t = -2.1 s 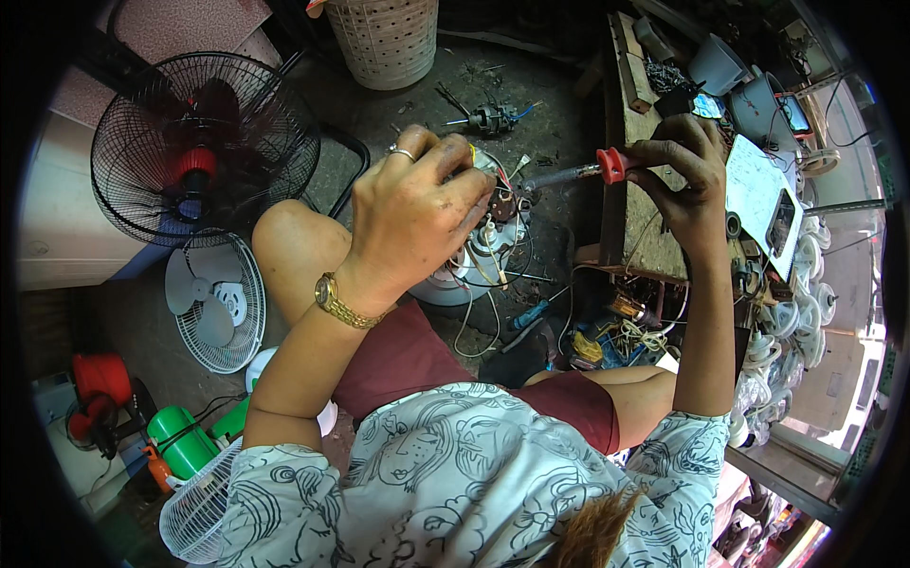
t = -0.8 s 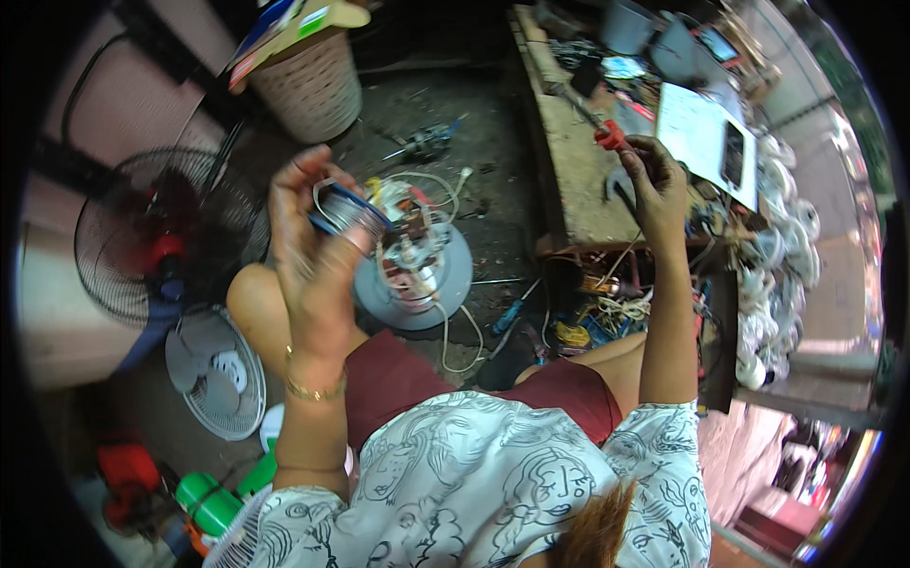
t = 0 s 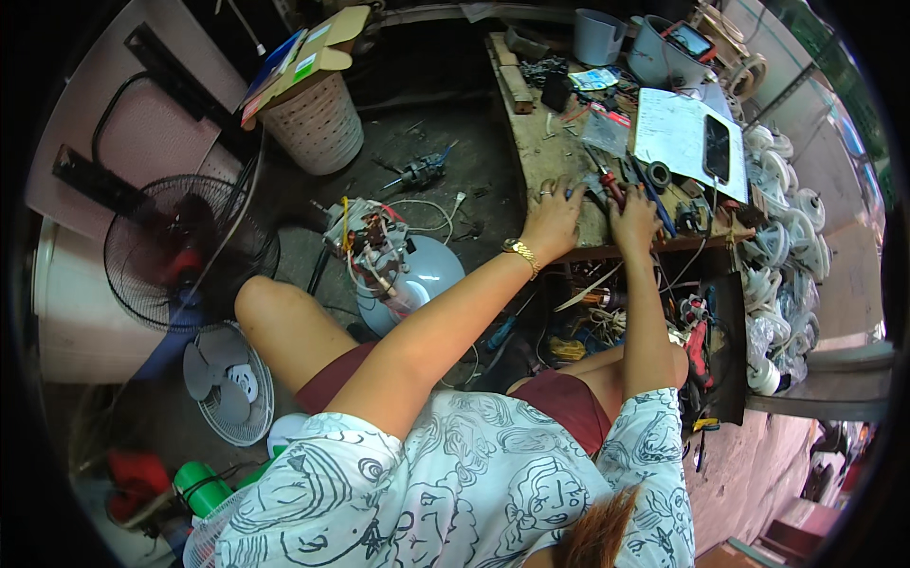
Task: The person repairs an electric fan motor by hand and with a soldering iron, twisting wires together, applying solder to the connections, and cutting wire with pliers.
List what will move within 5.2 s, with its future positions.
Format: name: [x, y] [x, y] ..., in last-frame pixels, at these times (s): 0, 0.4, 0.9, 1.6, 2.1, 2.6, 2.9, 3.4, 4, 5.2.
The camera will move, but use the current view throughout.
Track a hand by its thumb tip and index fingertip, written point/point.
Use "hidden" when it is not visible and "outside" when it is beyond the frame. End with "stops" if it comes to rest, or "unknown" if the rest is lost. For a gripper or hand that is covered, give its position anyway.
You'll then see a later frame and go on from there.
red-handled soldering iron: [609, 180] [600, 186] [600, 186] [634, 181] [470, 171] [450, 198] [507, 185] [492, 211] [521, 240] [510, 199]
blue spool of solder wire: [569, 195] [560, 212] stops
small brown wired switch: [374, 231] [374, 231] [374, 231] [383, 228] [389, 236] [393, 237] [408, 228] [428, 247] [450, 268] [404, 225]
left hand: [578, 230]/[584, 188] [516, 338]/[536, 318] [362, 249]/[355, 235] [388, 235]/[386, 227] [393, 227]/[385, 226] [391, 231]/[378, 222] [418, 241]/[403, 227] [423, 267]/[413, 252] [436, 282]/[437, 257] [397, 224]/[386, 216]
right hand: [616, 206]/[632, 190] [613, 194]/[633, 178] [434, 220]/[429, 202] [639, 194]/[649, 190] [447, 207]/[462, 210] [436, 227]/[448, 229] [498, 215]/[501, 214] [479, 234]/[476, 233] [488, 261]/[496, 254] [542, 210]/[522, 187]

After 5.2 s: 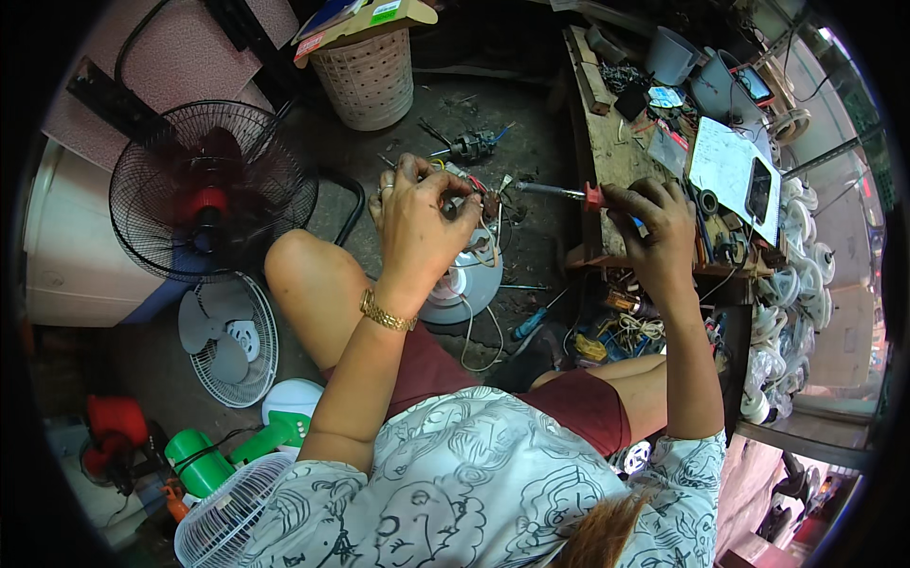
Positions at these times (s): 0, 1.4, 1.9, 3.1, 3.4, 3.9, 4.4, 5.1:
red-handled soldering iron: [593, 197] [560, 168] [560, 167] [553, 171] [549, 171] [550, 173] [549, 175] [683, 215]
left hand: [470, 202]/[458, 191] [472, 207]/[459, 195] [471, 206]/[459, 195] [478, 204]/[470, 199] [479, 207]/[472, 200] [475, 206]/[466, 201] [465, 197]/[457, 195] [377, 181]/[344, 121]
right hand: [621, 214]/[609, 189] [611, 193]/[591, 170] [616, 194]/[590, 169] [612, 213]/[583, 169] [614, 210]/[583, 167] [616, 211]/[583, 168] [608, 203]/[588, 170] [672, 236]/[681, 229]

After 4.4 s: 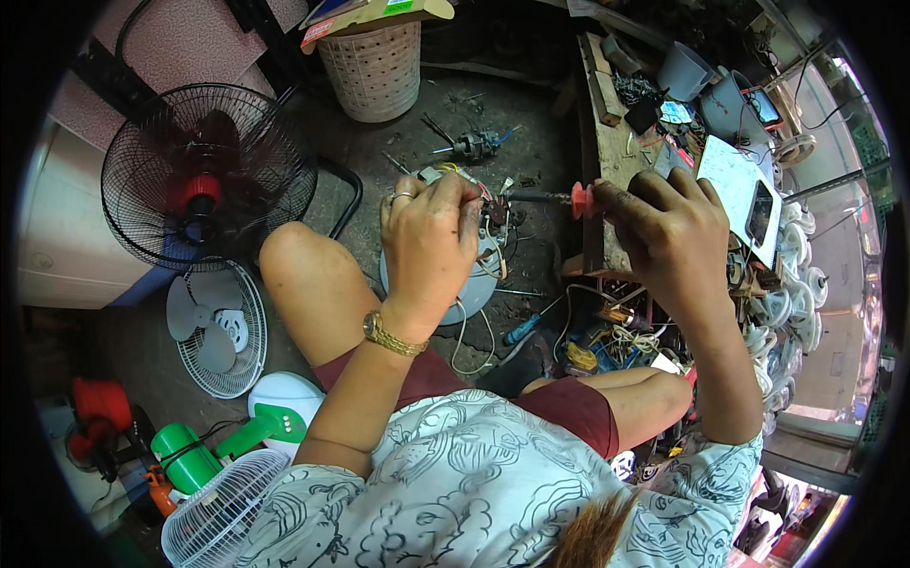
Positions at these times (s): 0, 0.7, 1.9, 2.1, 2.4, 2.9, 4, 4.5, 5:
red-handled soldering iron: [582, 200] [686, 235] [651, 186] [643, 191] stops
thin red wire: hidden hidden hidden hidden hidden hidden [444, 255] [455, 262] [467, 269]
left hand: [476, 204]/[468, 202] [384, 179]/[355, 115] [499, 341]/[515, 319] [496, 345]/[514, 324] [496, 344]/[514, 322] [488, 337]/[504, 324] [420, 290]/[405, 266] [456, 264]/[476, 258] [455, 270]/[461, 258]
right hand: [622, 223]/[606, 189] [672, 253]/[682, 247] [650, 205]/[654, 190] [647, 212]/[652, 194] [648, 211]/[654, 191] [671, 197]/[680, 181] [451, 303]/[459, 291] [472, 276]/[468, 273] [467, 264]/[461, 262]

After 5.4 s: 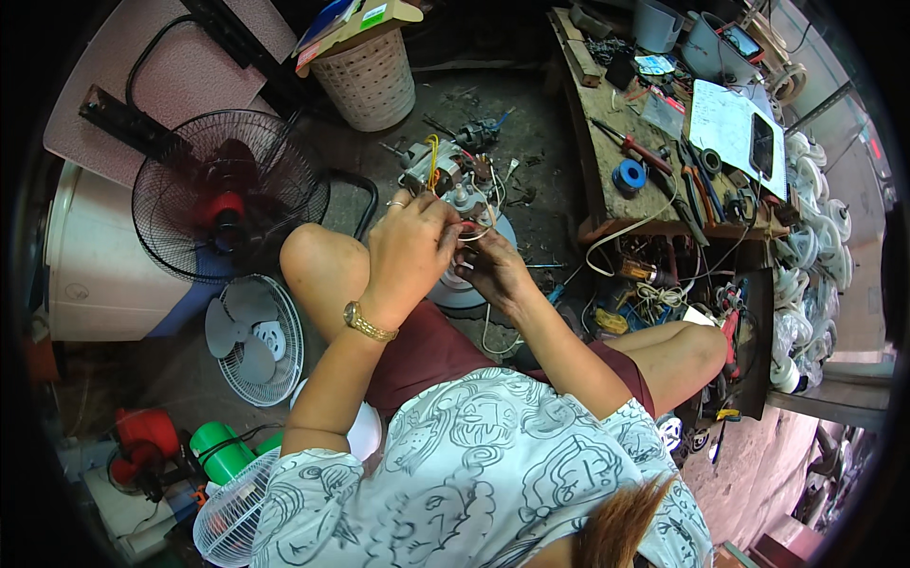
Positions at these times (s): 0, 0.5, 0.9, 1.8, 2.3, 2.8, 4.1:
thin red wire: [466, 226] [451, 224] [471, 183] [478, 173] [474, 163] [473, 160] [483, 180]
left hand: [454, 228]/[445, 224] [440, 207]/[434, 206] [463, 189]/[466, 182] [474, 178]/[471, 176] [469, 169]/[467, 173] [470, 167]/[463, 169] [476, 188]/[466, 195]
right hand: [477, 229]/[465, 229] [487, 204]/[476, 166] [497, 184]/[494, 168] [504, 176]/[494, 158] [499, 167]/[482, 125] [494, 164]/[486, 143] [496, 179]/[492, 161]

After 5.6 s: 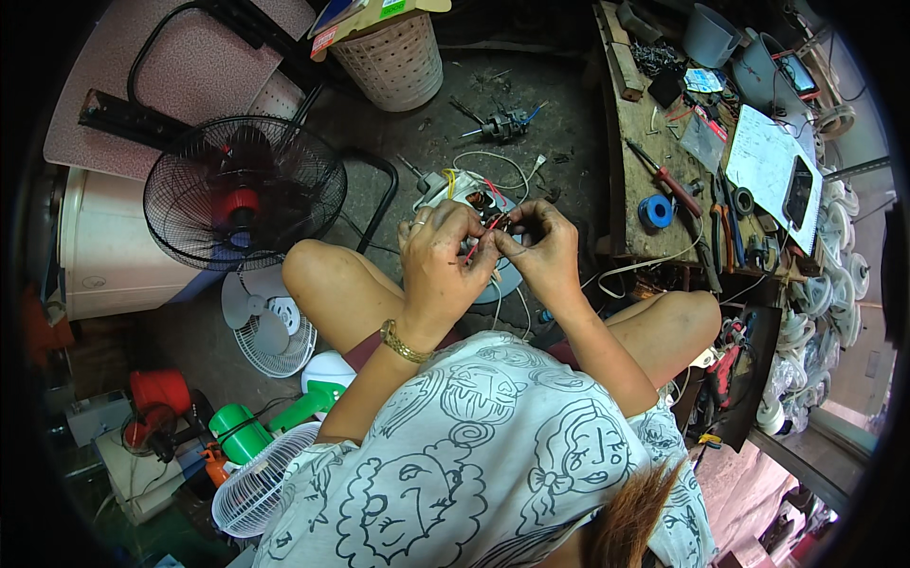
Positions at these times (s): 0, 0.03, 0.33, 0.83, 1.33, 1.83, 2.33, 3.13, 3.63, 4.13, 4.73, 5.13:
thin red wire: [492, 224] [492, 224] [491, 225] [489, 226] [490, 227] [493, 224] [495, 223] [497, 224] [497, 226] [497, 223] [492, 257] [483, 268]
left hand: [489, 241]/[476, 236] [488, 241]/[475, 237] [488, 242]/[475, 238] [485, 243]/[471, 239] [485, 241]/[473, 237] [490, 236]/[476, 238] [493, 235]/[480, 237] [497, 237]/[482, 238] [499, 238]/[483, 237] [500, 240]/[485, 236] [487, 231]/[483, 218] [486, 220]/[490, 206]
right hand: [490, 237]/[514, 224] [491, 237]/[514, 224] [491, 238]/[513, 225] [492, 236]/[512, 226] [497, 237]/[513, 225] [503, 220]/[504, 210] [505, 221]/[505, 206] [504, 215]/[503, 209] [502, 213]/[502, 209] [507, 222]/[508, 209] [501, 232]/[508, 222] [498, 234]/[509, 228]

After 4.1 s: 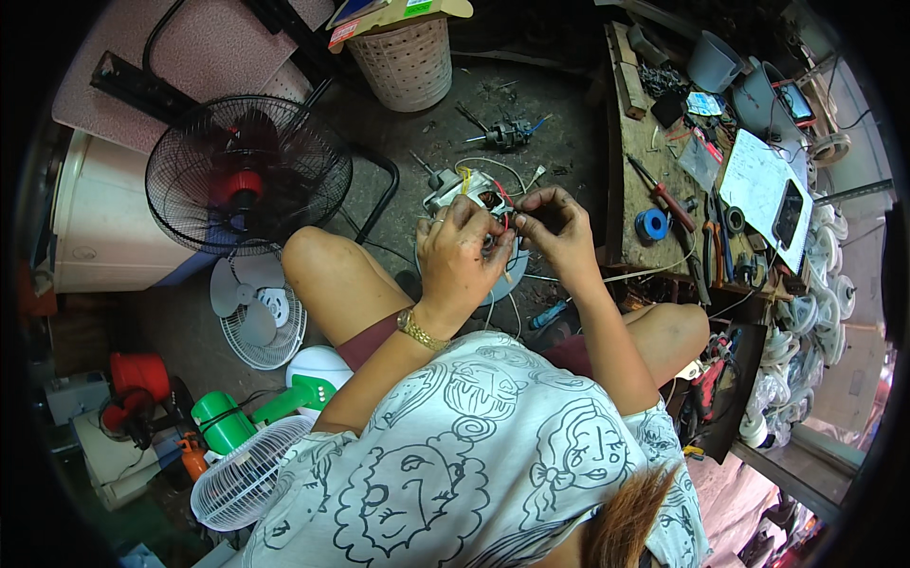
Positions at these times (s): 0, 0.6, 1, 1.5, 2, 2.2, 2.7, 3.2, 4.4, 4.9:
thin red wire: [505, 223] [498, 255] [489, 265] [475, 279] [465, 283] [465, 280] [476, 273] [477, 269] [499, 268] [487, 279]
left hand: [507, 239]/[493, 234] [495, 229]/[492, 216] [496, 219]/[500, 206] [510, 221]/[497, 208] [499, 208]/[493, 197] [494, 200]/[492, 189] [487, 220]/[491, 209] [486, 211]/[490, 199] [495, 233]/[492, 212] [496, 226]/[494, 204]
right hand: [514, 223]/[515, 211] [507, 232]/[515, 223] [504, 234]/[516, 228] [508, 235]/[518, 226] [504, 230]/[512, 223] [504, 228]/[511, 221] [504, 227]/[511, 222] [502, 227]/[510, 220] [508, 234]/[520, 228] [510, 232]/[516, 229]

